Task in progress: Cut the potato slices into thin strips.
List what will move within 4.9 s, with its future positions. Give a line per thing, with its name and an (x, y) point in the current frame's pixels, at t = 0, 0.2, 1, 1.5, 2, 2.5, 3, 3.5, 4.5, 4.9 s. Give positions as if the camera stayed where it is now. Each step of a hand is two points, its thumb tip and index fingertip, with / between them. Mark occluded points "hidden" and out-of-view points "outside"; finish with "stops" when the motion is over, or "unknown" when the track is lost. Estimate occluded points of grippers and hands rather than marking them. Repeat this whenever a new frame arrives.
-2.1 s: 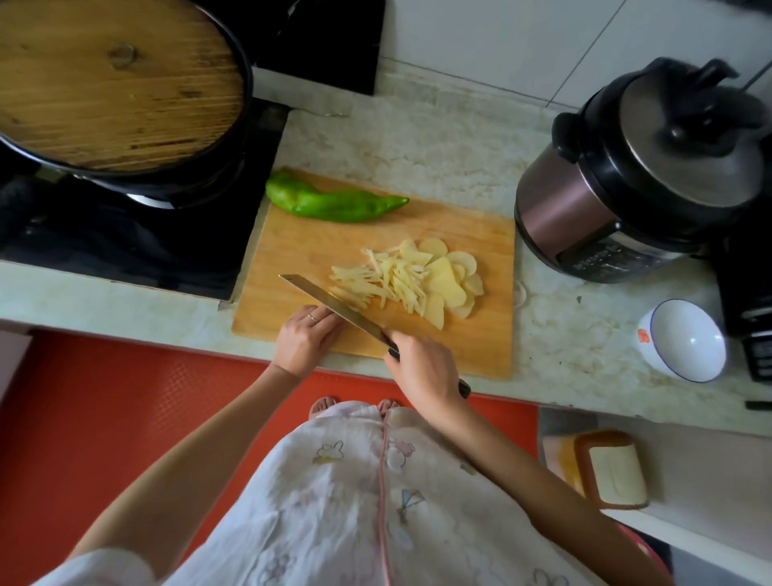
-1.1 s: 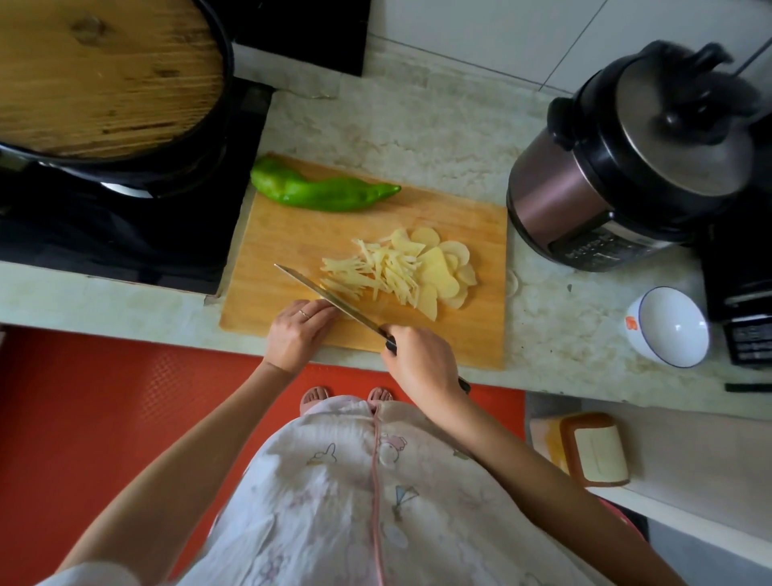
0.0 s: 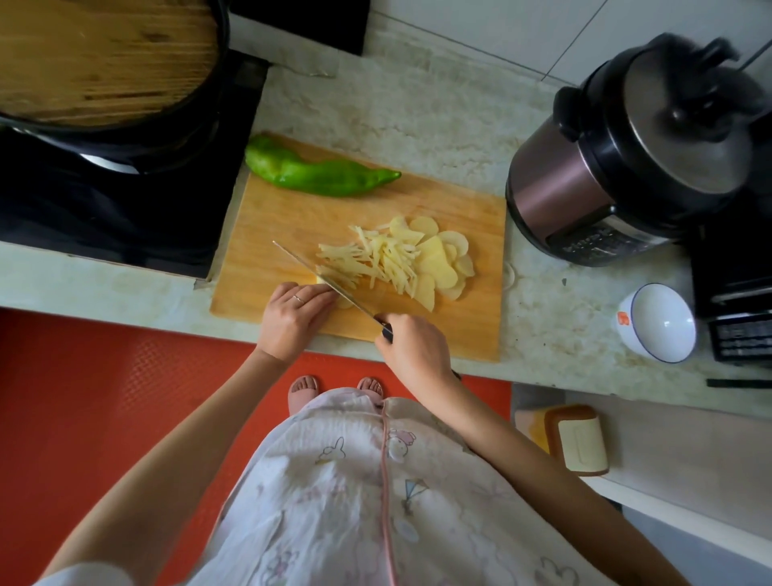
right hand: (384, 327)/(380, 330) (384, 323)/(388, 336) (380, 321)/(381, 331) (381, 324)/(380, 333) (381, 328)/(378, 326) (369, 324)/(378, 338) (373, 331)/(380, 347) (377, 329)/(387, 346) (368, 315)/(387, 341) (378, 319)/(393, 342)

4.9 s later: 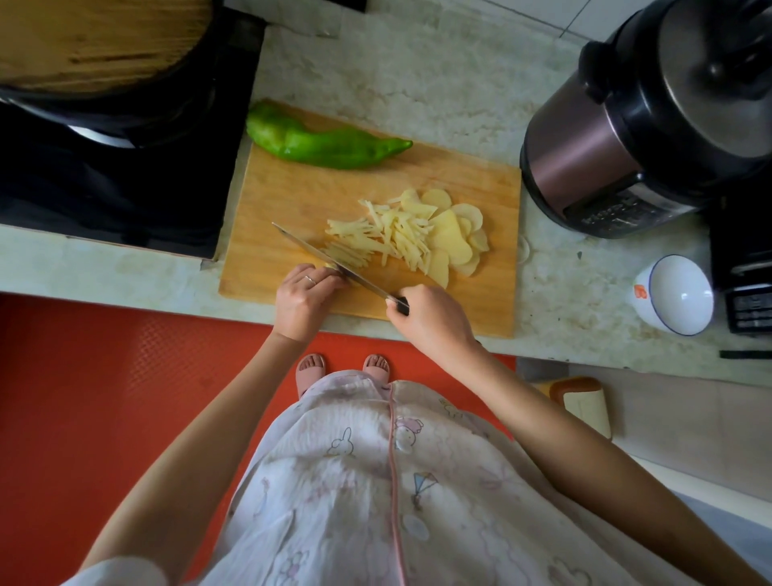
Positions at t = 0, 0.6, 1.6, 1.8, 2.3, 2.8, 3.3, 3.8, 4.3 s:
cleaver with black handle: (351, 274) (342, 270) (346, 272) (346, 270) (348, 251) (463, 220) (556, 232) (557, 247) (560, 250)
small stack of partly cut potato slices: (344, 259) (343, 258) (343, 257) (345, 256) (364, 241) hidden hidden hidden hidden
stack of large potato slices: (450, 237) (450, 237) (450, 237) (450, 237) (453, 233) (456, 229) (460, 225) (468, 231) (473, 237)
left hand: (330, 275)/(339, 281) (331, 268)/(337, 280) (331, 275)/(338, 283) (330, 272)/(337, 282) (334, 275)/(341, 279) (363, 243)/(371, 230) (451, 268)/(489, 217) (448, 262)/(475, 224) (453, 242)/(474, 229)
right hand: (392, 298)/(409, 322) (383, 293)/(397, 317) (388, 295)/(406, 317) (388, 295)/(405, 318) (381, 283)/(396, 303) (469, 273)/(492, 299) (546, 280)/(565, 315) (544, 297)/(552, 327) (543, 298)/(550, 323)

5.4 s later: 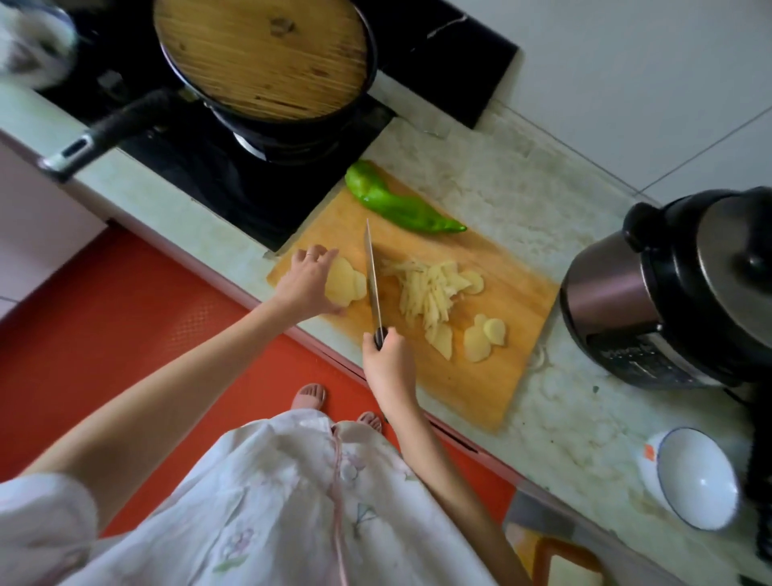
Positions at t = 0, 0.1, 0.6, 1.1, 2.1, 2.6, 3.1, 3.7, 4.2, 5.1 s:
cleaver with black handle: (374, 296) (361, 292) (362, 279) (434, 280) (548, 351) (444, 312) (388, 307) (385, 293) (376, 291) (415, 299)
stack of large potato slices: (343, 283) (337, 278) (333, 274) (353, 293) (353, 294) (357, 297) (355, 295) (357, 284) (360, 289) (354, 294)
round potato slice: (476, 344) (476, 344) (476, 344) (476, 344) (421, 291) (355, 290) hidden hidden hidden hidden
left hand: (345, 312)/(332, 244) (344, 306)/(331, 246) (337, 306)/(331, 247) (351, 323)/(353, 266) (432, 297)/(428, 290) (347, 301)/(354, 293) (356, 321)/(359, 270) (370, 291)/(355, 268) (364, 293)/(359, 286) (354, 263)/(352, 246)
right hand: (370, 331)/(373, 347) (357, 325)/(360, 335) (357, 317)/(362, 328) (426, 322)/(429, 343) (525, 392)/(525, 408) (439, 359)/(443, 379) (382, 347)/(385, 366) (384, 330)/(389, 349) (382, 334)/(387, 341) (439, 352)/(451, 337)

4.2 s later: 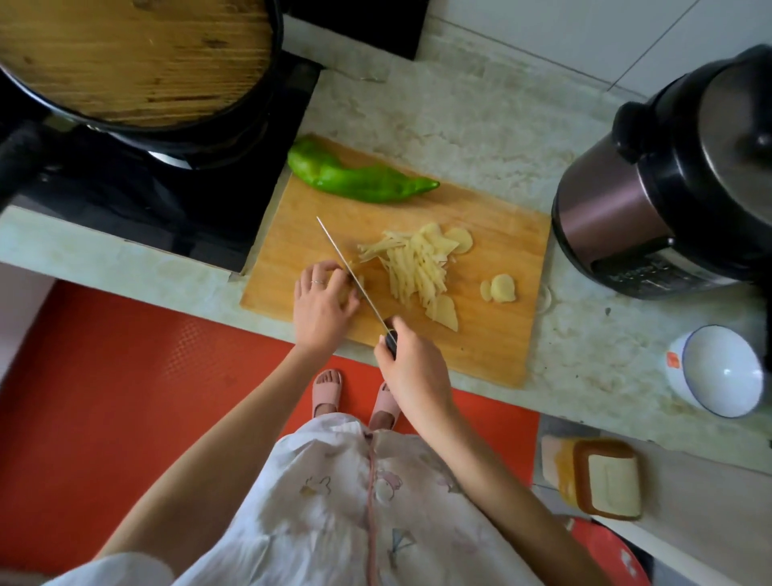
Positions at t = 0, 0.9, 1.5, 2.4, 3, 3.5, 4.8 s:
cleaver with black handle: (363, 290) (406, 284) (448, 317) (489, 279) (364, 288) (357, 290) (352, 291)
pile of thin potato strips: (415, 263) (416, 252) (434, 265) (413, 262) stops
left hand: (349, 288)/(342, 281) (330, 267)/(321, 250) (447, 267)/(436, 273) (404, 230)/(395, 226) (347, 300)/(349, 283) (347, 299)/(348, 284) (346, 299)/(344, 289)
right hand: (383, 334)/(390, 341) (447, 332)/(456, 315) (512, 336)/(507, 317) (497, 322)/(504, 313) (393, 325)/(394, 321) (382, 340)/(385, 322) (380, 331)/(380, 306)

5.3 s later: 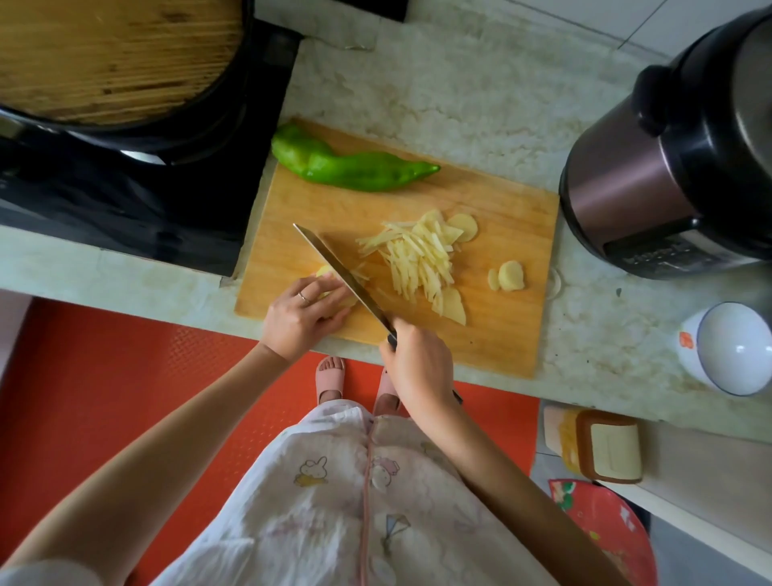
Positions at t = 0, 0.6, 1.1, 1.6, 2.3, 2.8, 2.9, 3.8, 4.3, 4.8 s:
cleaver with black handle: (357, 290) (352, 284) (348, 281) (350, 287) (354, 281) (365, 282) (375, 274) (374, 288) (359, 292) (346, 292)
right hand: (387, 332)/(386, 333) (388, 329)/(391, 340) (383, 327)/(387, 337) (385, 332)/(383, 332) (384, 330)/(389, 343) (394, 329)/(402, 348) (402, 328)/(412, 347) (403, 340)/(416, 357) (392, 340)/(399, 358) (380, 340)/(377, 334)

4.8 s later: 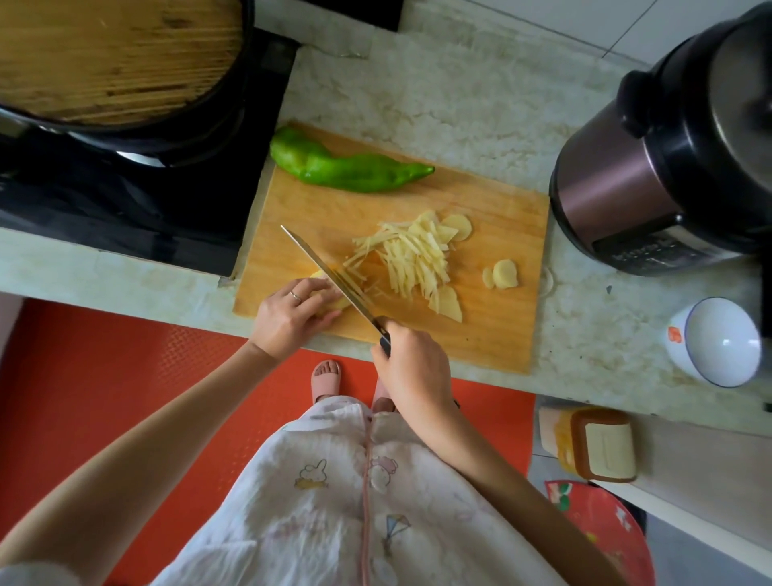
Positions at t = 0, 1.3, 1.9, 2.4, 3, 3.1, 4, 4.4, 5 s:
cleaver with black handle: (345, 290) (337, 291) (341, 281) (335, 274) (327, 273) (339, 276) (332, 276) (341, 283) (338, 286)
right hand: (379, 337)/(376, 331) (372, 334)/(371, 336) (374, 332)/(379, 349) (366, 326)/(372, 341) (360, 323)/(363, 336) (369, 327)/(375, 343) (361, 327)/(365, 342) (376, 335)/(383, 352) (371, 334)/(378, 350)

